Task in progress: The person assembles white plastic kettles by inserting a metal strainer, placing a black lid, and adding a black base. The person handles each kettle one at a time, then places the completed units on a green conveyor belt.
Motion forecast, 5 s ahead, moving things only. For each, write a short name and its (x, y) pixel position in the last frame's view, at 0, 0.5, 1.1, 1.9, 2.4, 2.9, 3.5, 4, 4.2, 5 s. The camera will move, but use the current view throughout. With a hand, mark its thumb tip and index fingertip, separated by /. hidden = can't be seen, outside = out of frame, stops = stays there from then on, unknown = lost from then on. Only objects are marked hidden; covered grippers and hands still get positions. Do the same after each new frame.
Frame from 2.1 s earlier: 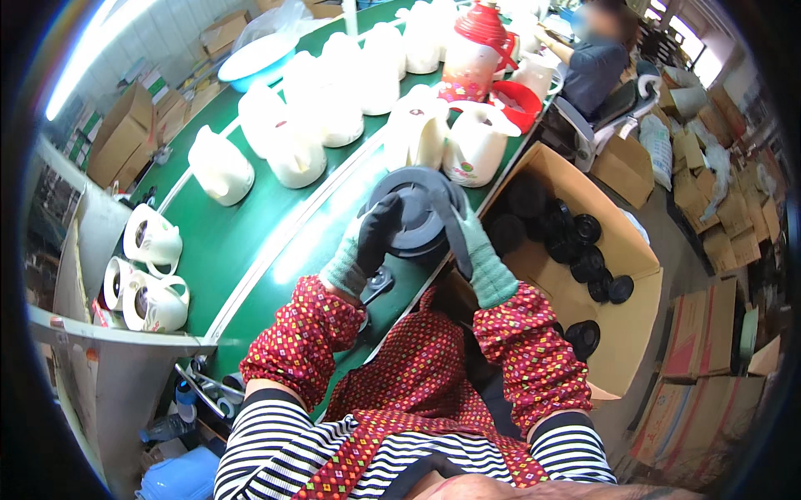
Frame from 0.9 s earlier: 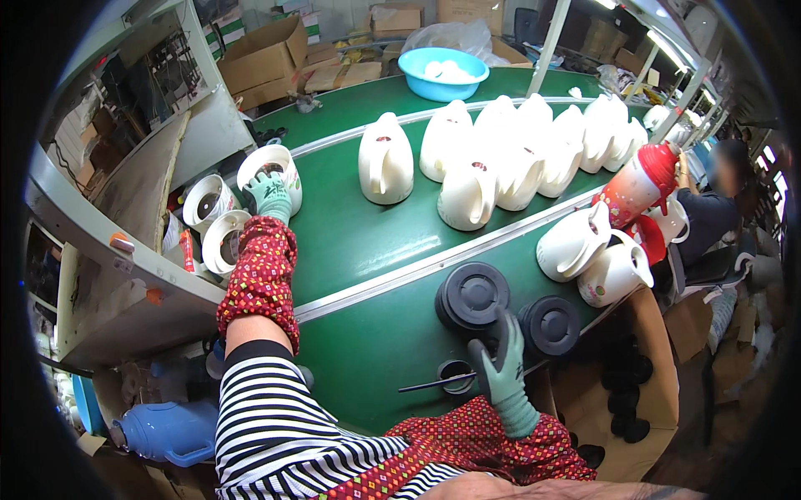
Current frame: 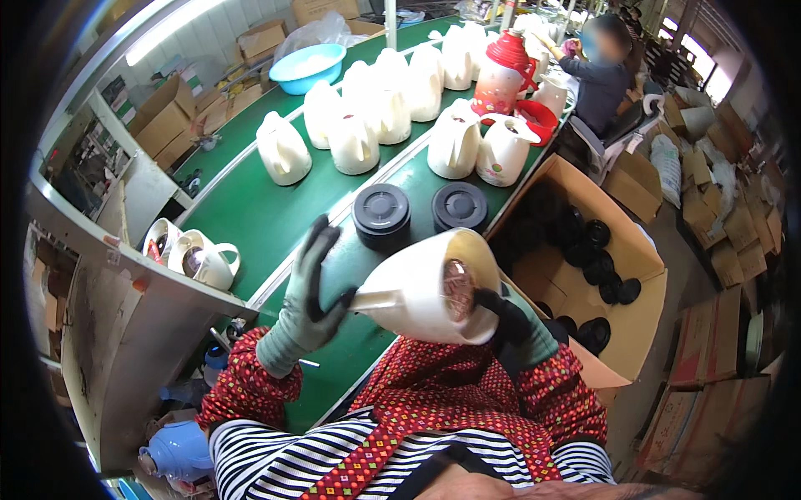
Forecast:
white plastic kettle: (428, 290) (419, 299) (391, 282) (481, 333) (493, 350) (482, 365) (466, 367) (458, 345) (467, 341) (462, 335)
black round kettle base: (459, 205) (459, 205) (453, 211) (520, 326) (528, 337) (519, 358) (518, 367) hidden hidden hidden
left hand: (355, 292)/(337, 232) (391, 321)/(408, 303) (373, 307)/(382, 286) (402, 297)/(406, 285) (407, 314)/(413, 285) (409, 309)/(412, 287) (418, 309)/(444, 293) (425, 306)/(426, 268) (429, 332)/(453, 271) (430, 373)/(457, 337)
right hand: (478, 292)/(464, 279) (458, 283)/(446, 264) (441, 234)/(454, 187) (515, 297)/(491, 286) (527, 309)/(498, 282) (521, 330)/(489, 308) (486, 410)/(503, 354) (477, 347)/(486, 304) (473, 357)/(472, 313) (457, 385)/(464, 335)

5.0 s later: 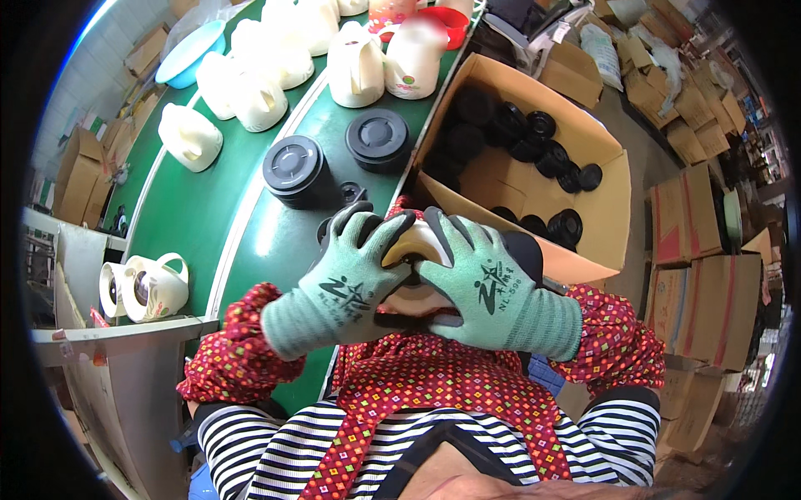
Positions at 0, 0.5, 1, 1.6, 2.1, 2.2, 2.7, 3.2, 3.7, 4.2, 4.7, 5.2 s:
white plastic kettle: (413, 269) (416, 277) (428, 284) (470, 254) (468, 275) (477, 255) (507, 227) (504, 245) (484, 234) (484, 234) (459, 247) (260, 149)
black round kettle base: hidden hidden hidden (476, 194) (477, 228) (484, 210) (517, 191) (512, 207) (491, 198) (491, 198) (479, 193) (298, 175)
ring wrench with rod handle: (330, 229) (330, 229) (330, 229) (330, 229) (359, 204) (387, 193) (485, 212) (484, 210) (465, 223) (446, 173) (333, 251) (331, 251)
left hand: (396, 320)/(412, 271) (400, 325)/(413, 281) (409, 329)/(421, 224) (387, 288)/(381, 236) (340, 236)/(340, 207) (362, 228)/(366, 193) (479, 215)/(504, 176) (476, 218)/(479, 173) (447, 192)/(457, 182) (409, 183)/(402, 177) (330, 276)/(312, 261) (224, 202)/(230, 195)
right hand: (430, 325)/(419, 267) (423, 326)/(413, 282) (467, 225)/(450, 205) (507, 185)/(488, 193) (488, 236)/(479, 235) (487, 231)/(477, 201) (466, 184)/(456, 185) (483, 198)/(474, 191) (480, 249)/(488, 193) (485, 203)/(487, 147) (487, 227)/(494, 199) (391, 136)/(372, 141)

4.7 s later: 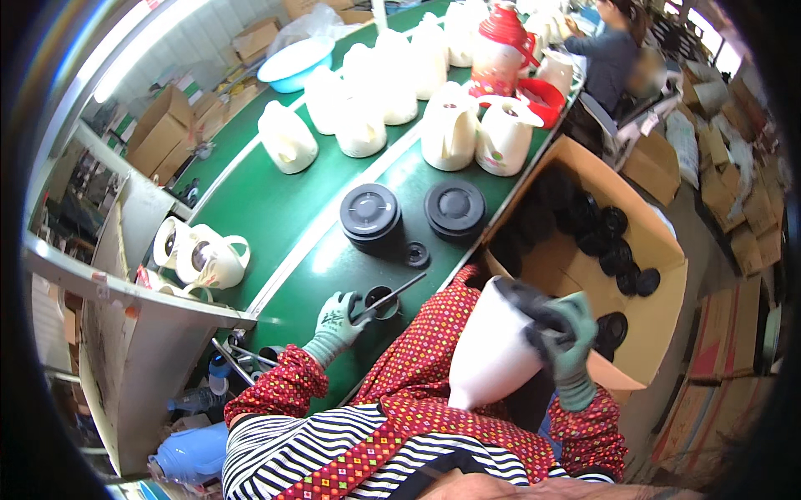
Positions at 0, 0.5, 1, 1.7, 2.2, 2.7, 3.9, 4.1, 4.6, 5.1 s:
white plastic kettle: (496, 346) (334, 194) (319, 158) (329, 152) stops
white plastic kettle: (210, 259) (210, 259) (210, 259) (212, 250) (353, 261) (439, 328) (363, 300) (375, 298) (423, 328) (453, 345)
black round kettle base: (529, 304) (368, 235) hidden hidden hidden hidden hidden hidden hidden hidden
black round kettle base: (454, 206) (454, 206) (454, 206) (454, 206) (454, 206) (454, 206) (450, 202) (448, 221) (491, 327) (528, 345)
left hand: (373, 323)/(361, 304) (293, 234)/(301, 227) (316, 168)/(307, 171) (234, 257)/(215, 250) (355, 322)/(344, 307) (394, 330)/(410, 303) (361, 298)/(376, 286) (368, 295)/(383, 284) (415, 314)/(426, 300) (415, 325)/(417, 298)
right hand: (528, 333)/(543, 307) (466, 219)/(448, 216) (464, 269)/(450, 268) (434, 299)/(422, 296) (381, 267)/(389, 245) (513, 325)/(496, 295) (432, 221)/(448, 180) (437, 237)/(452, 182) (479, 362)/(498, 282) (514, 318)/(498, 285)

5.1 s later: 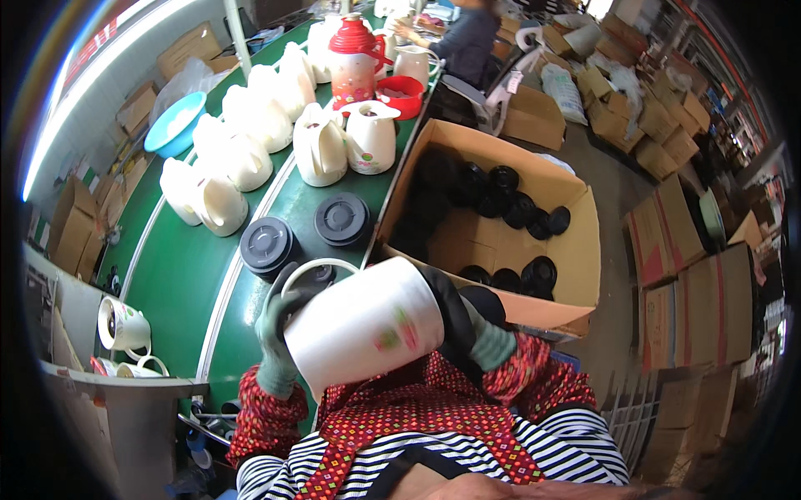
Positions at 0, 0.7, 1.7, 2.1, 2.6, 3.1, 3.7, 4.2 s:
white plastic kettle: (364, 325) (366, 340) (378, 322) (377, 329) (389, 332) (387, 330) (456, 329) (423, 354)
black round kettle base: (438, 304) (450, 319) (458, 321) hidden hidden hidden (455, 283) (419, 297)
left hand: (331, 324)/(323, 299) (329, 331)/(313, 308) (335, 304)/(330, 281) (346, 339)/(338, 263) (382, 379)/(387, 339) (390, 369)/(384, 295) (335, 362)/(303, 314) (298, 337)/(294, 319)
right hand: (414, 284)/(391, 264) (442, 275)/(404, 260) (431, 302)/(417, 276) (414, 372)/(386, 311) (419, 367)/(394, 339) (434, 348)/(415, 274) (433, 272)/(457, 262) (406, 311)/(402, 301)

